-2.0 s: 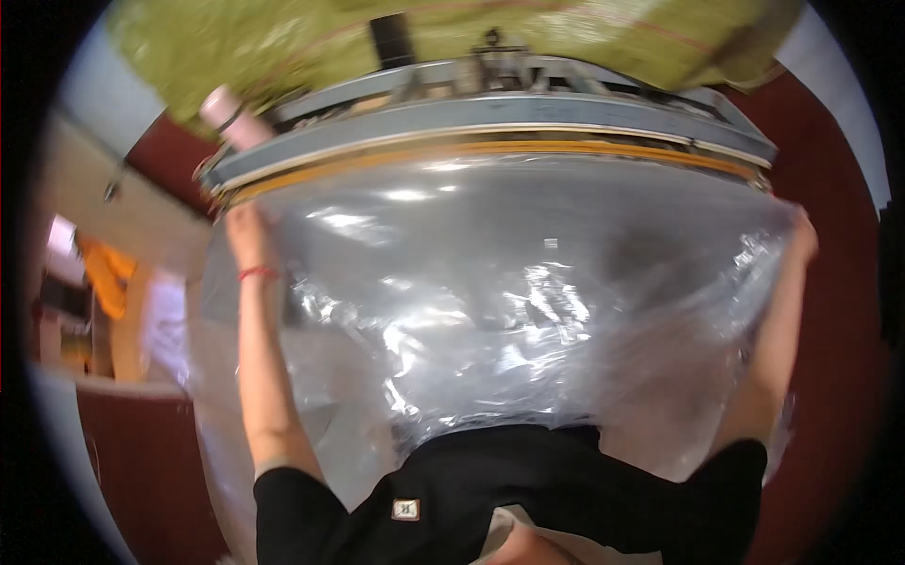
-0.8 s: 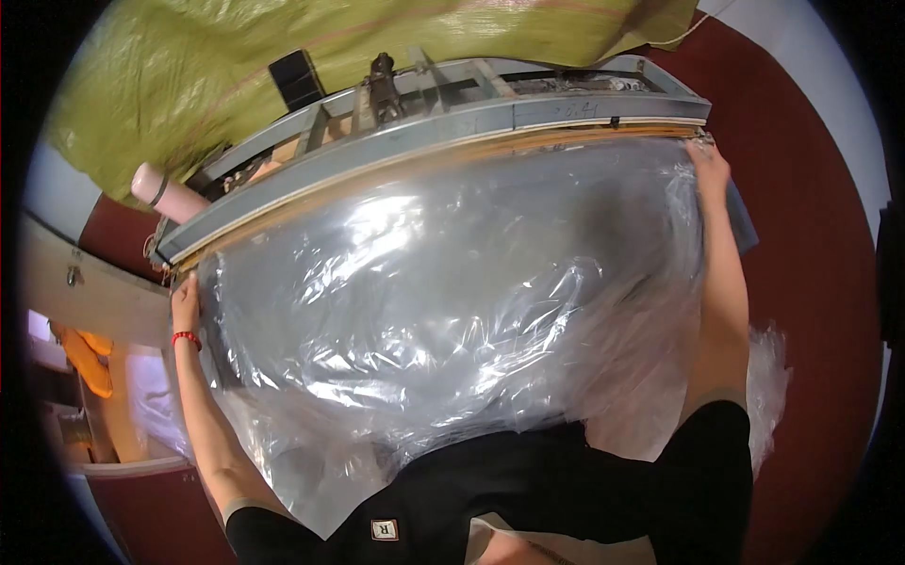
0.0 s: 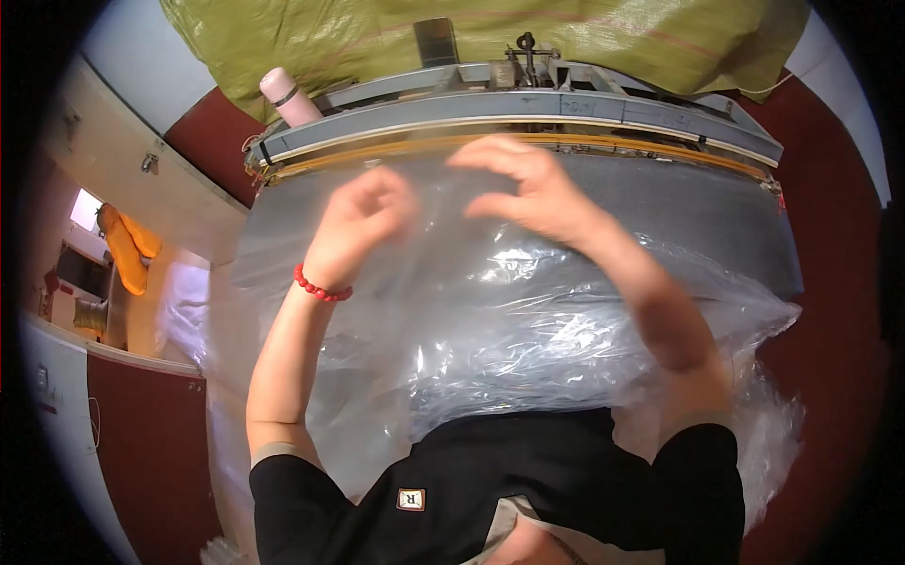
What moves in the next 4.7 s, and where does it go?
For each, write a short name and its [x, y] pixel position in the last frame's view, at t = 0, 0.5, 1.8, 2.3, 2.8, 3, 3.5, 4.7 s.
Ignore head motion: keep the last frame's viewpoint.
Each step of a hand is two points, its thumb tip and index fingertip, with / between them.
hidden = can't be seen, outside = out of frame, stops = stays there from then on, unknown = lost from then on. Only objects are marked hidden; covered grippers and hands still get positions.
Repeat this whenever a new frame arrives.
clear plastic sheet: [495, 318] [458, 314] [513, 290] [591, 311] [535, 317] [547, 323] [525, 318] [470, 319]
left hand: [413, 202]/[406, 201] [410, 187]/[401, 161] [301, 233]/[296, 197] [702, 309]/[717, 264] [560, 380]/[567, 378] [508, 401]/[516, 393] [348, 330]/[343, 309] [344, 219]/[336, 219]
right hand: [477, 205]/[461, 168] [438, 173]/[433, 165] [797, 250]/[801, 247] [788, 235]/[788, 243] [789, 235]/[791, 242] [787, 232]/[789, 238] [787, 232]/[789, 237] [795, 238]/[798, 244]

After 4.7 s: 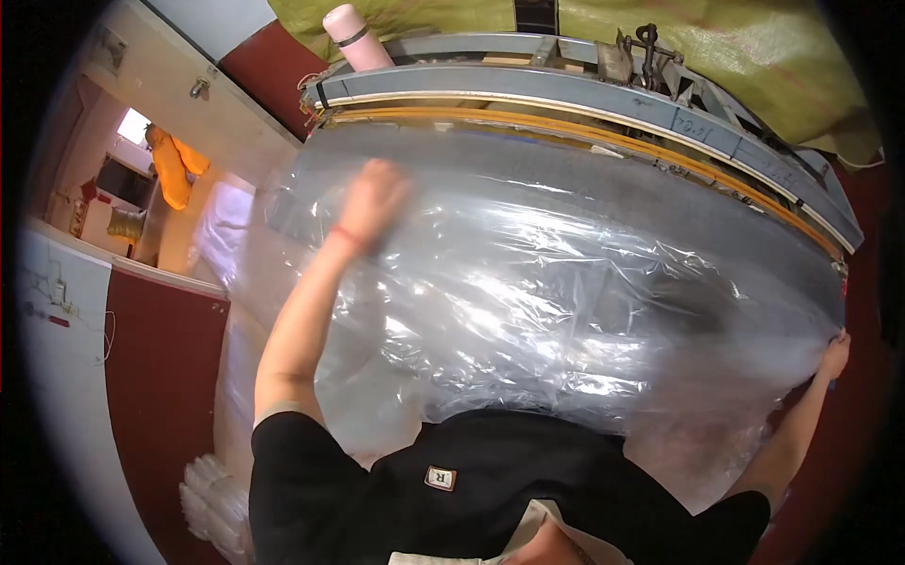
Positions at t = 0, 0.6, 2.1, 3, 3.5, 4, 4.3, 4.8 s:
clear plastic sheet: [516, 318] [523, 333] [633, 274] [494, 300] [529, 316] [523, 329] [534, 322] [547, 310]
left hand: [402, 183]/[393, 179] [424, 188]/[420, 177] [358, 116]/[366, 116] [325, 181]/[322, 175] [388, 314]/[379, 279] [403, 249]/[401, 232] [431, 244]/[429, 223] [432, 171]/[423, 165]
right hand: [844, 329]/[844, 334] [861, 402]/[862, 397] [841, 253]/[834, 254] [557, 183]/[569, 146] [766, 275]/[768, 282] [787, 294]/[787, 301] stops

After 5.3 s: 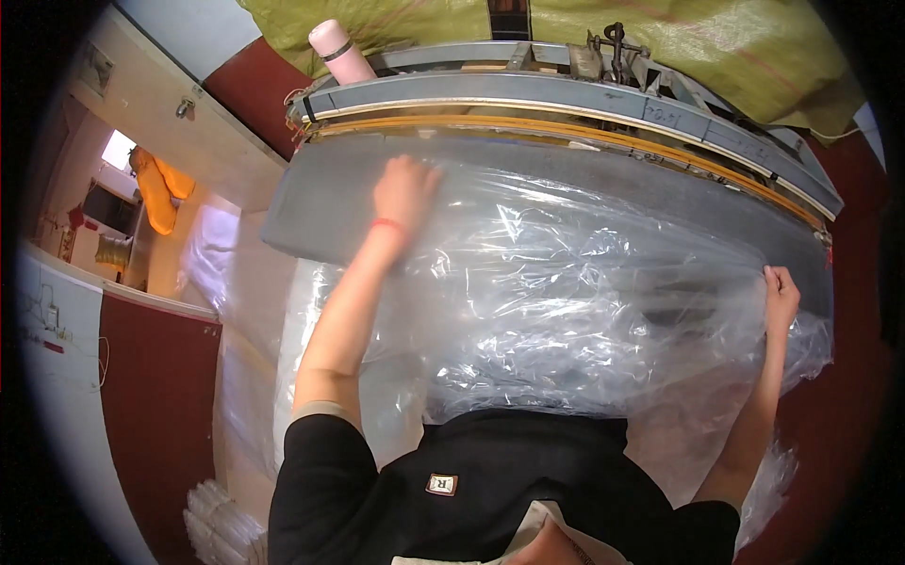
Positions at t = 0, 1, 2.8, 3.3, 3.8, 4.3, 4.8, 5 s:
clear plastic sheet: [544, 304] [571, 267] [527, 334] [498, 281] [473, 272] [426, 318] [343, 346] [285, 398]
left hand: [433, 175]/[427, 172] [398, 117]/[393, 125] [391, 322]/[395, 317] [324, 182]/[299, 163] [299, 174]/[286, 169] [302, 315]/[301, 312] [213, 308]/[213, 305] [217, 328]/[209, 328]
right hand: [771, 267]/[773, 274] [756, 183]/[760, 192] [762, 157]/[750, 154] [823, 279]/[824, 284] [823, 279]/[828, 288] [827, 248]/[832, 248] [528, 177]/[524, 166] [282, 381]/[265, 344]

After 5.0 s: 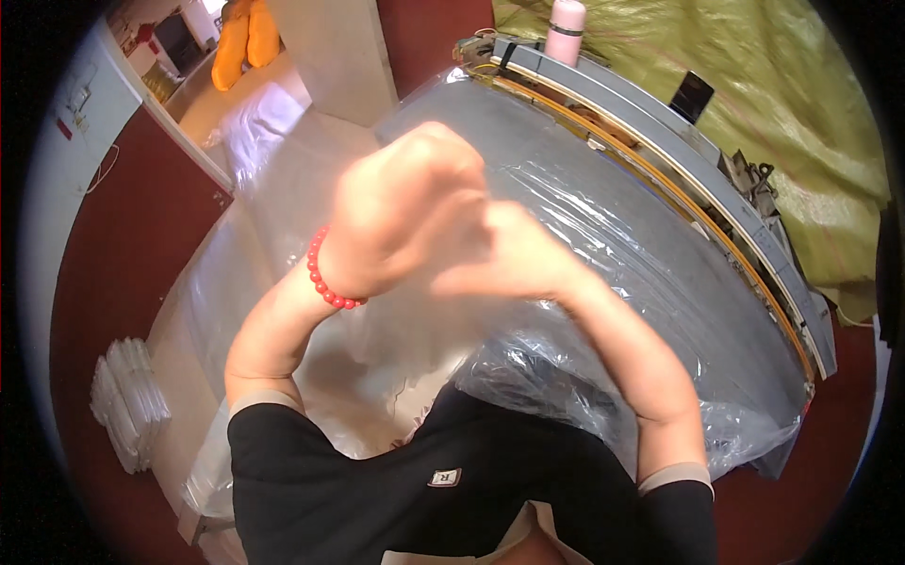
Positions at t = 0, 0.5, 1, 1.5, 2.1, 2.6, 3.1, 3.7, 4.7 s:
clear plastic sheet: [474, 304] [518, 266] [541, 275] [661, 338] [697, 374] [701, 389] [700, 389] [615, 338] [656, 324]
left hand: [459, 177]/[459, 170] [280, 118]/[302, 89] [291, 375]/[294, 360] [669, 280]/[710, 225] [752, 318]/[748, 313] [701, 315]/[694, 310] [672, 294]/[671, 289] [593, 175]/[587, 176] [545, 103]/[541, 112]
right hand: [453, 282]/[442, 231] [743, 136]/[738, 122] [696, 276]/[695, 270] [724, 342]/[726, 326] [763, 340]/[760, 328] [775, 378]/[775, 382] [785, 422]/[786, 429] [790, 435]/[788, 435] [797, 364]/[796, 366]

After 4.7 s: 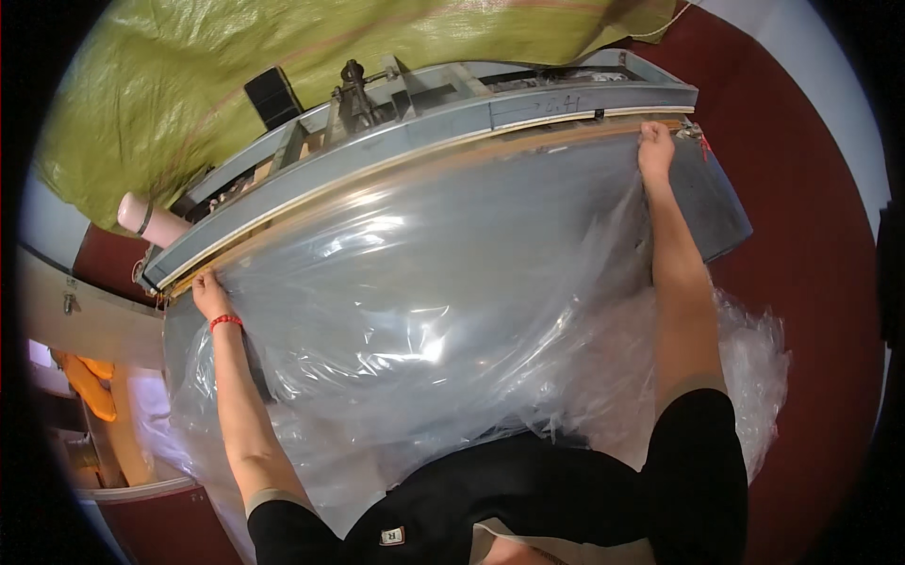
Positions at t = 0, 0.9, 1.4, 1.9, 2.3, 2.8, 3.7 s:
clear plastic sheet: [445, 311] [410, 331] [380, 379] [378, 368] [442, 342] [456, 344] [442, 362]
left hand: [206, 269]/[211, 277] [193, 304]/[189, 302] [236, 350]/[232, 344] [189, 305]/[176, 300] [292, 418]/[271, 396] [313, 367]/[286, 330] [255, 316]/[252, 317]
right hand: [643, 126]/[644, 127] [539, 112]/[550, 95] [521, 196]/[529, 198] [626, 196]/[631, 203] [717, 220]/[719, 225] [714, 209]/[716, 216] [717, 184]/[716, 186]

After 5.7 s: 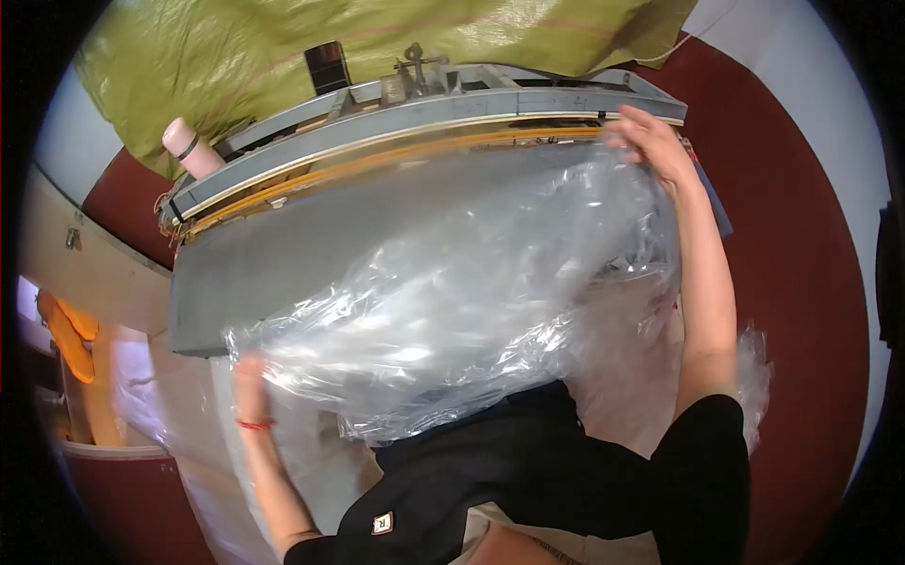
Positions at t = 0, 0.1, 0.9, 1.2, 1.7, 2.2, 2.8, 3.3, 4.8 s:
clear plastic sheet: [467, 311] [430, 297] [412, 318] [407, 336] [428, 323] [398, 376] [453, 287] [539, 302] [521, 301]
left hand: [257, 360]/[270, 366] [176, 375]/[178, 368] [378, 162]/[366, 167] [372, 172]/[352, 186] [322, 383]/[340, 381] [124, 377]/[122, 372] [187, 280]/[177, 272] [493, 234]/[499, 231] [604, 384]/[611, 360]
right hand: [637, 129]/[633, 115] [558, 117]/[541, 94] [458, 151]/[449, 135] [399, 190]/[382, 161] [577, 133]/[571, 124] [745, 238]/[742, 242] [698, 181]/[704, 188] [694, 182]/[692, 186] [692, 173]/[691, 181]

